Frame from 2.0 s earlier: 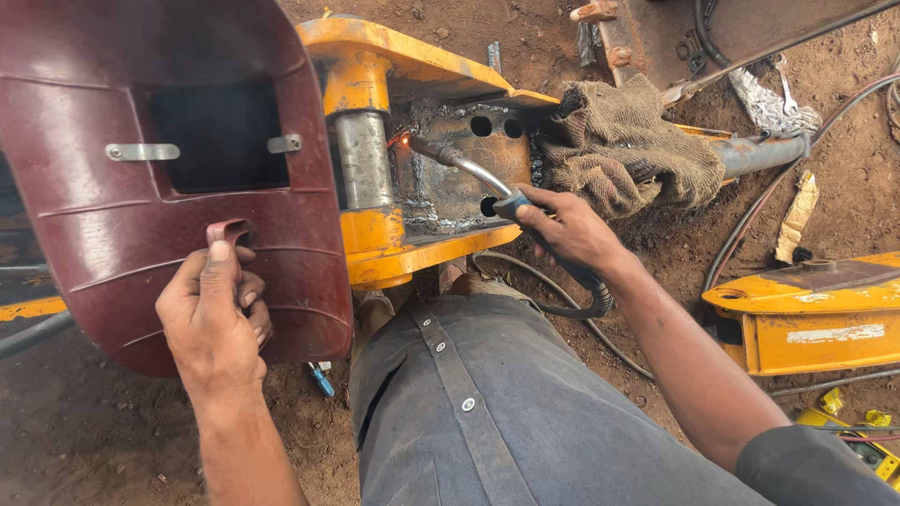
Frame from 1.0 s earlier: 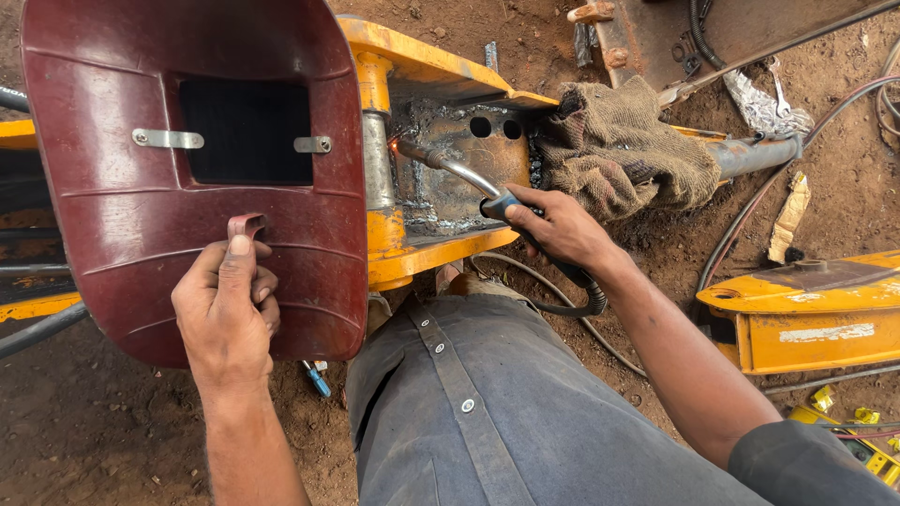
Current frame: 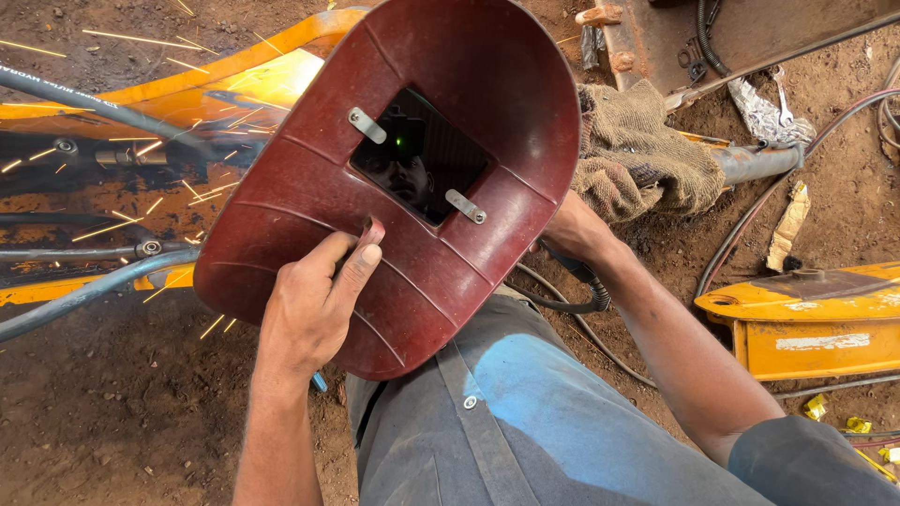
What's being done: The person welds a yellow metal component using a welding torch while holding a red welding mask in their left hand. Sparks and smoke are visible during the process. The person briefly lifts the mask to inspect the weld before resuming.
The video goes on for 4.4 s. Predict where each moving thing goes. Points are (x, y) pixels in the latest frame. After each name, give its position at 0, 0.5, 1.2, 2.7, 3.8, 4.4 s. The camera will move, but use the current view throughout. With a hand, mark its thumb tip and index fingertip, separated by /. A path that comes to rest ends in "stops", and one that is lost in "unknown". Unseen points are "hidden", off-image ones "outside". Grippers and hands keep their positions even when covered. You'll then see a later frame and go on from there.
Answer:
red handheld welding mask: (394, 190) (384, 186) (175, 164) (400, 158) (107, 149) (157, 129)
welding torch with blue handle: (551, 249) (554, 254) (551, 196) (538, 223) (564, 180) (627, 264)
left hand: (374, 246)/(370, 256) (368, 245)/(359, 262) (202, 228)/(241, 257) (383, 213)/(367, 246) (136, 226)/(187, 257) (170, 198)/(211, 227)
right hand: (515, 209)/(521, 224) (526, 213)/(517, 217) (557, 200)/(550, 175) (519, 192)/(512, 193) (572, 185)/(563, 164) (632, 269)/(622, 254)

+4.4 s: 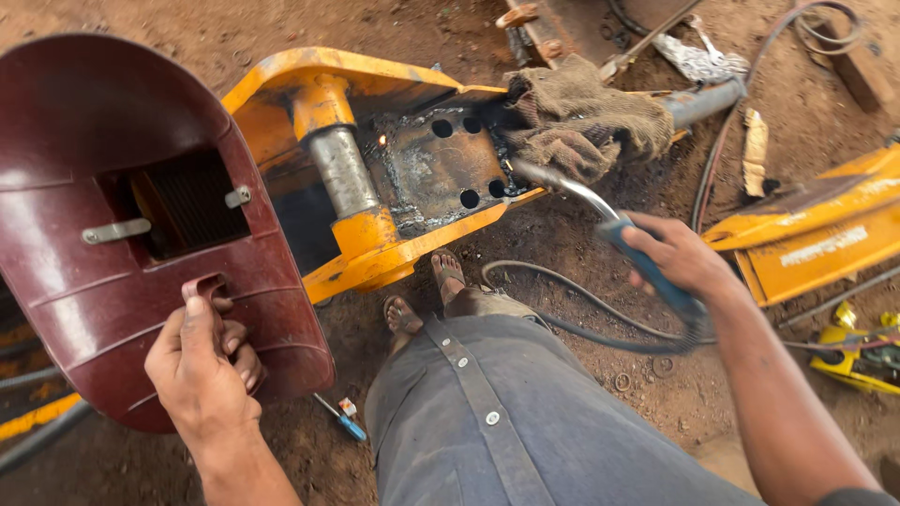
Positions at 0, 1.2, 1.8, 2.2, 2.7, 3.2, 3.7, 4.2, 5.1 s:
red handheld welding mask: (157, 236) (166, 222) (180, 193) (208, 159) (346, 163) (369, 175) (366, 178) (366, 179) (161, 165)
welding torch with blue handle: (619, 233) (514, 163) (491, 177) (483, 186) (490, 201) (506, 226) (504, 228) (503, 226) (484, 178)
left hand: (184, 295)/(226, 311) (226, 297)/(264, 308) (229, 261)/(266, 281) (242, 218)/(274, 244) (336, 214)/(338, 221) (357, 219)/(350, 237) (354, 223)/(349, 247) (355, 222)/(348, 248) (202, 221)/(240, 246)
right hand: (624, 236)/(611, 226) (526, 163)/(505, 155) (502, 176)/(487, 171) (488, 183)/(476, 182) (488, 183)/(480, 185) (483, 194)/(481, 202) (481, 193)/(477, 200) (477, 192)/(475, 197) (495, 176)/(479, 171)

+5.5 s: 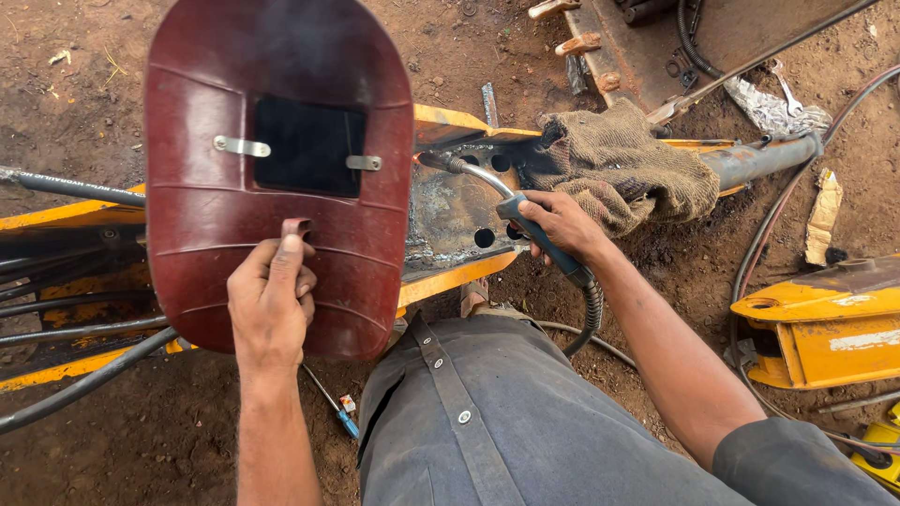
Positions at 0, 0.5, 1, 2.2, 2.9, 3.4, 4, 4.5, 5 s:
red handheld welding mask: (278, 171) (382, 196) (389, 202) (388, 203) (207, 178) (270, 176) (281, 172) (353, 178) (409, 192)
welding torch with blue handle: (513, 207) (529, 229) (533, 235) (528, 238) (538, 203) (528, 202) (530, 194) (522, 191) (544, 215)
left hand: (290, 231)/(312, 260) (367, 247)/(367, 262) (374, 247)/(362, 280) (373, 249)/(364, 283) (243, 236)/(273, 262) (295, 237)/(323, 260) (305, 233)/(330, 256) (356, 231)/(361, 258) (404, 231)/(397, 243)
right hand: (521, 205)/(509, 200) (517, 205)/(508, 211) (514, 207)/(518, 226) (510, 210)/(511, 225) (546, 203)/(532, 198) (537, 201)/(528, 190) (538, 192)/(525, 190) (530, 189)/(517, 181) (525, 186)/(525, 202)

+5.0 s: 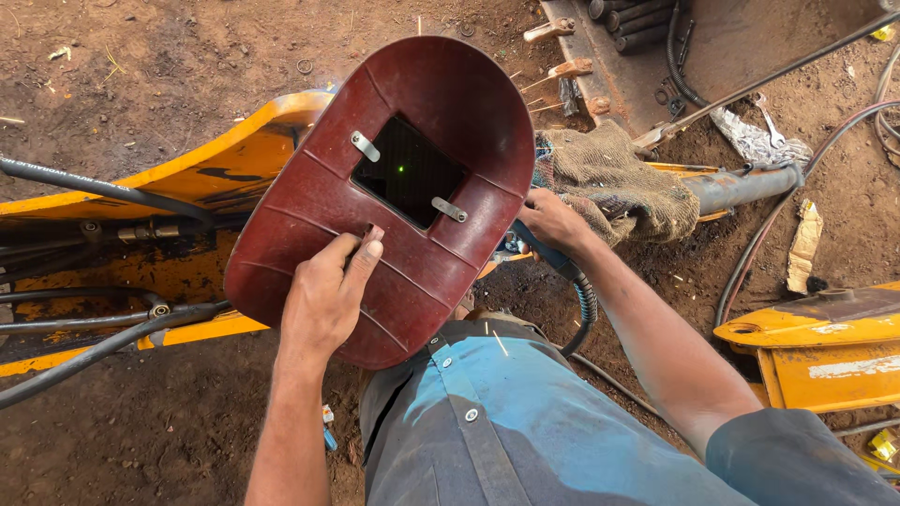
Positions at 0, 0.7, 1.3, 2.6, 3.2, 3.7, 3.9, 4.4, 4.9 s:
red handheld welding mask: (384, 201) (381, 202) (154, 147) (98, 328) (117, 314) (125, 288) (157, 270) (322, 215) (333, 215)
welding torch with blue handle: (522, 232) (516, 232) (595, 165) (524, 115) (435, 173) (423, 179) (421, 179) (464, 203) (476, 208)
left hand: (376, 239)/(371, 251) (373, 240)/(366, 261) (195, 189)/(234, 224) (138, 354)/(195, 358) (186, 349)/(239, 344) (183, 328)/(240, 332) (204, 311)/(256, 316) (330, 260)/(347, 271) (340, 258)/(352, 284)
right hand: (504, 202)/(504, 218) (500, 204)/(504, 224) (607, 167)/(592, 159) (532, 90)/(503, 123) (440, 147)/(440, 199) (427, 152)/(431, 205) (422, 154)/(425, 205) (427, 169)/(429, 202) (431, 177)/(434, 199)

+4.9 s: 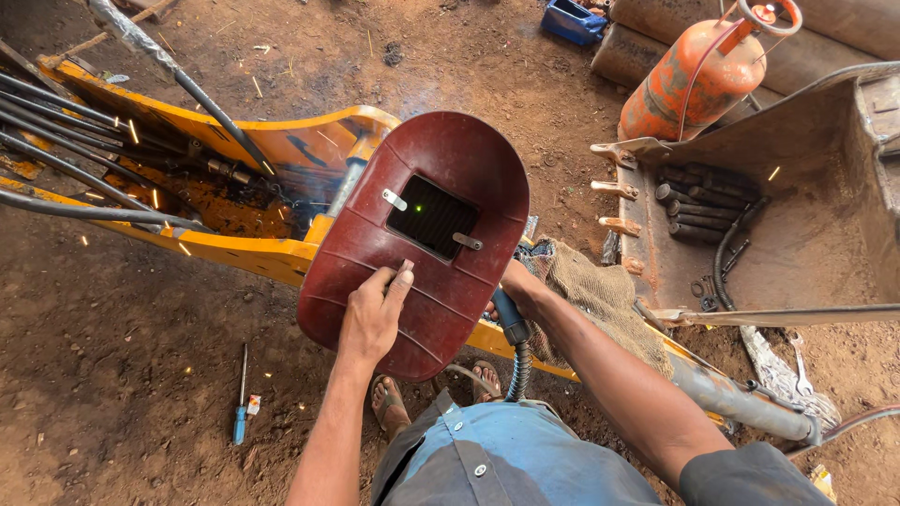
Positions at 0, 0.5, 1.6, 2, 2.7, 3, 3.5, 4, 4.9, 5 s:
red handheld welding mask: (416, 245) (412, 244) (409, 246) (356, 219) (290, 219) (292, 222) (297, 221) (298, 221) (305, 217) (312, 218)
welding torch with blue handle: (502, 299) (501, 301) (499, 297) (489, 262) (481, 261) (482, 260) (477, 263) (482, 263) (471, 261) (470, 261)
left hand: (407, 270)/(400, 294) (403, 270)/(396, 298) (399, 271)/(394, 295) (355, 258)/(363, 282) (300, 261)/(318, 287) (301, 264)/(319, 287) (305, 263)/(324, 287) (308, 264)/(324, 286) (314, 261)/(330, 283) (319, 260)/(334, 284)
right hand: (483, 262)/(477, 279) (480, 262)/(475, 279) (488, 261)/(479, 281) (498, 245)/(481, 279) (493, 247)/(474, 281) (494, 245)/(476, 279) (488, 247)/(471, 282) (494, 248)/(474, 282) (481, 246)/(466, 282) (479, 245)/(465, 280)

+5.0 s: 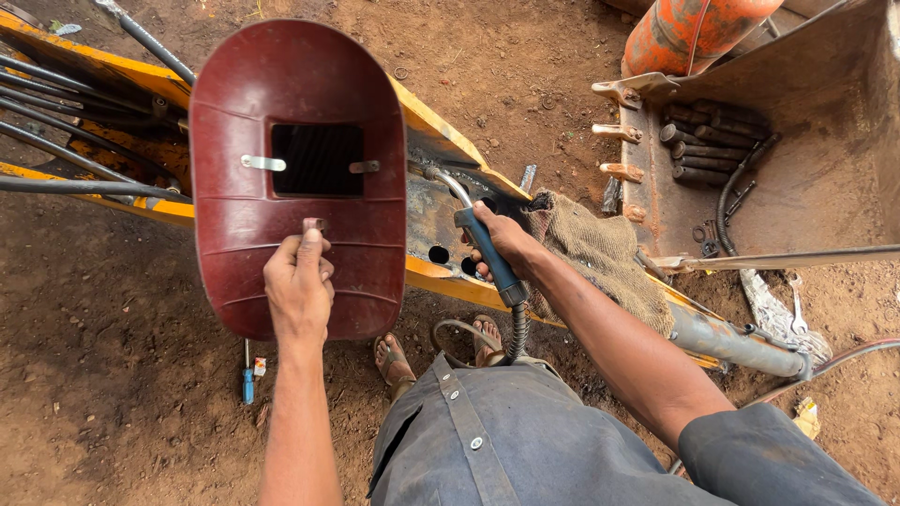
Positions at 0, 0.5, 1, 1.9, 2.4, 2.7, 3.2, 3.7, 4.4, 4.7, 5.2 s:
red handheld welding mask: (298, 183) (383, 196) (395, 201) (395, 203) (394, 202) (395, 203) (386, 200) (261, 174) (274, 183) (272, 184) (315, 187)
welding torch with blue handle: (471, 219) (487, 247) (494, 260) (498, 256) (498, 255) (498, 256) (495, 244) (491, 224) (486, 223) (472, 219) (463, 216)
left hand: (310, 228)/(329, 252) (379, 235)/(381, 260) (389, 238)/(388, 263) (387, 238)/(386, 268) (387, 237)/(385, 269) (387, 237)/(386, 268) (381, 237)/(384, 265) (286, 231)/(310, 254) (294, 239)/(316, 262) (291, 240)/(315, 265) (323, 241)/(338, 266)
right hand: (480, 202)/(466, 239) (478, 204)/(466, 241) (478, 216)/(471, 239) (482, 217)/(476, 236) (486, 215)/(477, 237) (485, 215)/(477, 241) (496, 203)/(483, 241) (501, 208)/(482, 243) (496, 206)/(479, 243) (482, 201)/(467, 239) (474, 201)/(459, 237)

